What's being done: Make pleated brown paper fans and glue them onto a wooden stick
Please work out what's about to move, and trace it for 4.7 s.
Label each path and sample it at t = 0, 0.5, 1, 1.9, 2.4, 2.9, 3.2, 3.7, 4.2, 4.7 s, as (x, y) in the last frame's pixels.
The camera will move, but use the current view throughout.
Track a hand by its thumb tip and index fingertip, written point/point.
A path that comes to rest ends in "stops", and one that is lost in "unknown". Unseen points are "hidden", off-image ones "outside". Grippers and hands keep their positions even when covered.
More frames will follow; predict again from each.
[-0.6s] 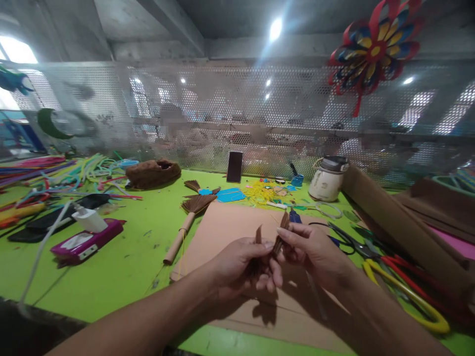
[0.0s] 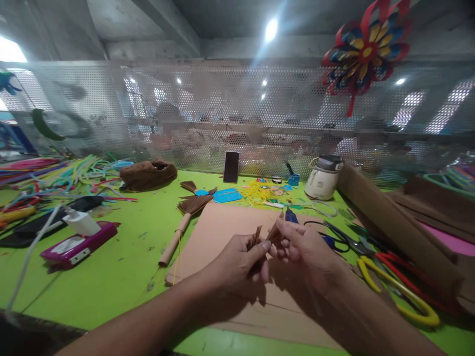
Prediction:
small pleated brown paper piece: (275, 229) (277, 227) (276, 226) (281, 229) (286, 229) (278, 243) (278, 239) (271, 245) (273, 230) (266, 242)
small pleated brown paper piece: (256, 236) (257, 240) (249, 231) (255, 237) (258, 237) (258, 241) (258, 239) (254, 238) (247, 228) (252, 235)
left hand: (274, 244)/(270, 277) (271, 247)/(268, 267) (267, 236)/(264, 255) (269, 239)/(272, 267) (269, 241)/(270, 261) (266, 255)/(270, 260) (265, 252)/(270, 259) (264, 246)/(267, 264) (260, 247)/(269, 246) (267, 244)/(273, 245)
right hand: (278, 222)/(275, 238) (278, 230)/(280, 233) (279, 228)/(279, 232) (276, 230)/(279, 235) (268, 235)/(275, 247) (264, 247)/(262, 256) (268, 244)/(263, 245) (263, 249)/(256, 251) (267, 239)/(261, 238) (256, 261)/(251, 260)

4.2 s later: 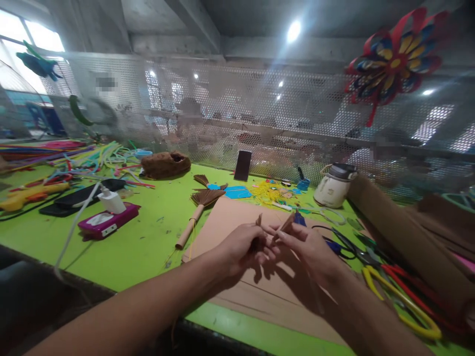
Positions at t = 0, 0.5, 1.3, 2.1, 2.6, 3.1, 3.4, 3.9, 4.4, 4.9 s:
small pleated brown paper piece: (284, 226) (278, 236) (279, 233) (286, 249) (285, 241) (290, 239) (306, 229) (307, 229) (312, 226) (314, 227)
small pleated brown paper piece: (259, 222) (264, 229) (256, 224) (277, 231) (275, 236) (280, 235) (291, 225) stops
brown paper fan on a stick: (197, 213) (197, 213) (197, 213) (197, 213) (197, 211) (197, 192) (245, 184) (260, 195) (267, 198) (270, 206)
left hand: (270, 241)/(278, 241) (278, 238)/(283, 240) (267, 220)/(279, 218) (280, 237)/(280, 224) (203, 207)/(196, 211) (204, 194)/(201, 197) (258, 194)/(250, 194) (266, 208)/(262, 214) (261, 208)/(265, 220) (266, 215)/(269, 221)
right hand: (278, 234)/(272, 233) (268, 252)/(262, 250) (274, 237)/(271, 233) (268, 248)/(267, 250) (268, 241)/(273, 252) (273, 236)/(276, 249) (284, 225)/(284, 236) (286, 223)/(284, 234) (290, 221)/(285, 229) (289, 224)/(292, 235)

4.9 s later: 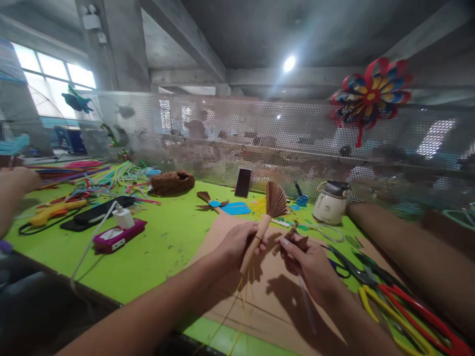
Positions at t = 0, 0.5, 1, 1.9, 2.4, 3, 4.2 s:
small pleated brown paper piece: (302, 242) (299, 243) (295, 246) (328, 229) hidden hidden hidden
small pleated brown paper piece: (285, 239) (282, 242) (278, 244) (266, 222) (263, 225) (261, 230) hidden
brown paper fan on a stick: (264, 222) (264, 228) (268, 231) (255, 217) (252, 219) (251, 222) hidden
blue hot glue gun: (302, 249) (302, 249) (302, 249) (302, 249) (300, 248) (332, 229) (301, 237)
left hand: (260, 231)/(264, 237) (261, 235)/(265, 245) (268, 241)/(270, 252) (260, 230)/(263, 228) (257, 231)/(260, 230) (257, 233)/(259, 234) unknown
right hand: (279, 239)/(284, 250) (277, 240)/(277, 247) (271, 244)/(270, 257) (310, 226)/(310, 232) (314, 261)/(312, 255) (321, 236)/(324, 241) (296, 247)/(296, 260)

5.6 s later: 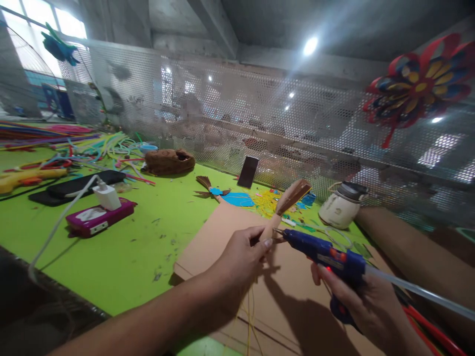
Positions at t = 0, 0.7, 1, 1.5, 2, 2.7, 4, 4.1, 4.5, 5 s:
small pleated brown paper piece: hidden hidden hidden hidden hidden hidden (326, 258) (326, 259) (329, 263) (335, 251)
small pleated brown paper piece: (278, 240) (278, 241) (278, 241) (279, 241) (279, 240) (284, 240) (298, 244) (299, 243) (303, 243) (315, 233)
brown paper fan on a stick: (274, 222) (274, 221) (274, 222) (274, 222) (273, 221) (273, 223) (281, 225) (283, 226) (284, 229) (288, 237)
blue hot glue gun: (331, 257) (329, 256) (328, 256) (330, 256) (329, 256) (347, 254) (304, 235) stops
left hand: (279, 239)/(285, 242) (283, 243)/(285, 246) (283, 243)/(285, 243) (282, 243)/(286, 241) (281, 243)/(283, 242) (280, 243)/(279, 244) (286, 250)/(292, 242) (286, 252)/(293, 243) (288, 256)/(293, 251) (289, 258)/(295, 260)
right hand: (322, 271)/(321, 286) (320, 270)/(323, 287) (319, 272)/(322, 287) (321, 271)/(324, 289) (320, 271)/(325, 291) (331, 266)/(325, 275) (287, 249)/(285, 251) (288, 248)/(286, 252) (291, 249)/(291, 255) (306, 243)/(304, 247)

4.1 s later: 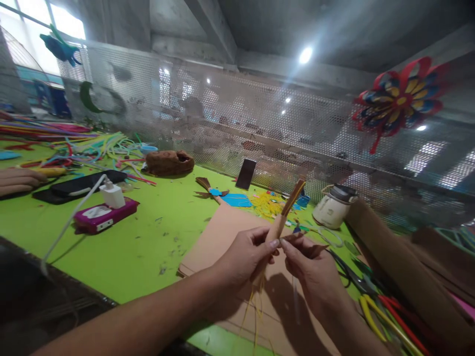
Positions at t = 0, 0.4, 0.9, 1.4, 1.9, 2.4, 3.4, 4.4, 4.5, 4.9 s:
small pleated brown paper piece: (317, 250) (319, 254) (324, 243) (319, 242) (316, 246) (309, 249) (302, 262) (320, 263) stops
small pleated brown paper piece: (293, 237) (297, 237) (308, 228) (310, 223) (305, 228) (300, 232) (294, 239) (280, 217) stops
brown paper fan on a stick: (279, 222) (280, 225) (284, 232) (286, 234) (285, 234) (282, 234) (281, 235) (283, 229) stops
left hand: (282, 245)/(288, 238) (284, 248)/(289, 244) (285, 251)/(290, 252) (289, 248)/(297, 250) (285, 243)/(291, 256) (283, 243)/(283, 252) (280, 246)/(278, 255) (280, 238)/(282, 246) (280, 236)/(283, 244) (277, 235)/(283, 245)
right hand: (284, 241)/(282, 246) (286, 243)/(286, 249) (300, 237)/(298, 241) (298, 239)/(295, 240) (295, 241)/(293, 242) (289, 244)/(289, 245) (286, 251)/(283, 251) (303, 252)/(297, 249) stops

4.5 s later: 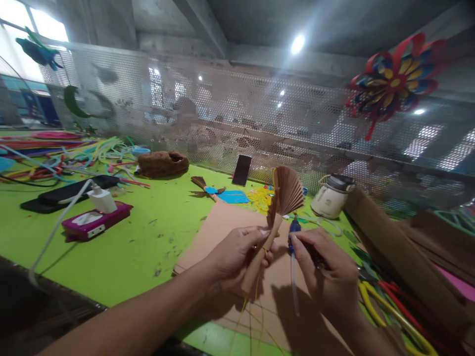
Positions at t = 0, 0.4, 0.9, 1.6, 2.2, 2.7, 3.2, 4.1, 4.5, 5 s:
small pleated brown paper piece: (315, 256) (316, 257) (314, 257) (313, 257) (312, 255) (314, 254) (307, 259) (301, 260) stops
small pleated brown paper piece: (272, 211) (270, 210) (269, 208) (268, 207) (270, 209) (265, 204) (264, 204) (268, 212) stops
brown paper fan on a stick: (276, 222) (275, 221) (276, 220) (275, 220) (277, 221) (275, 216) (274, 216) (280, 227) stops
left hand: (273, 232)/(278, 239) (271, 230)/(277, 239) (271, 231)/(278, 240) (269, 230)/(281, 237) (265, 234)/(285, 237) (278, 239)/(276, 229) (272, 233)/(277, 235) (277, 238)/(285, 259) (275, 237)/(286, 257) (282, 241)/(285, 256)
right hand: (297, 245)/(291, 244) (296, 245)/(291, 245) (295, 246)/(290, 246) (294, 246)/(289, 246) (294, 245)/(289, 247) (294, 244)/(290, 248) (289, 249)/(284, 249) (276, 254)/(271, 259) (276, 247)/(271, 257) (276, 254)/(273, 255)

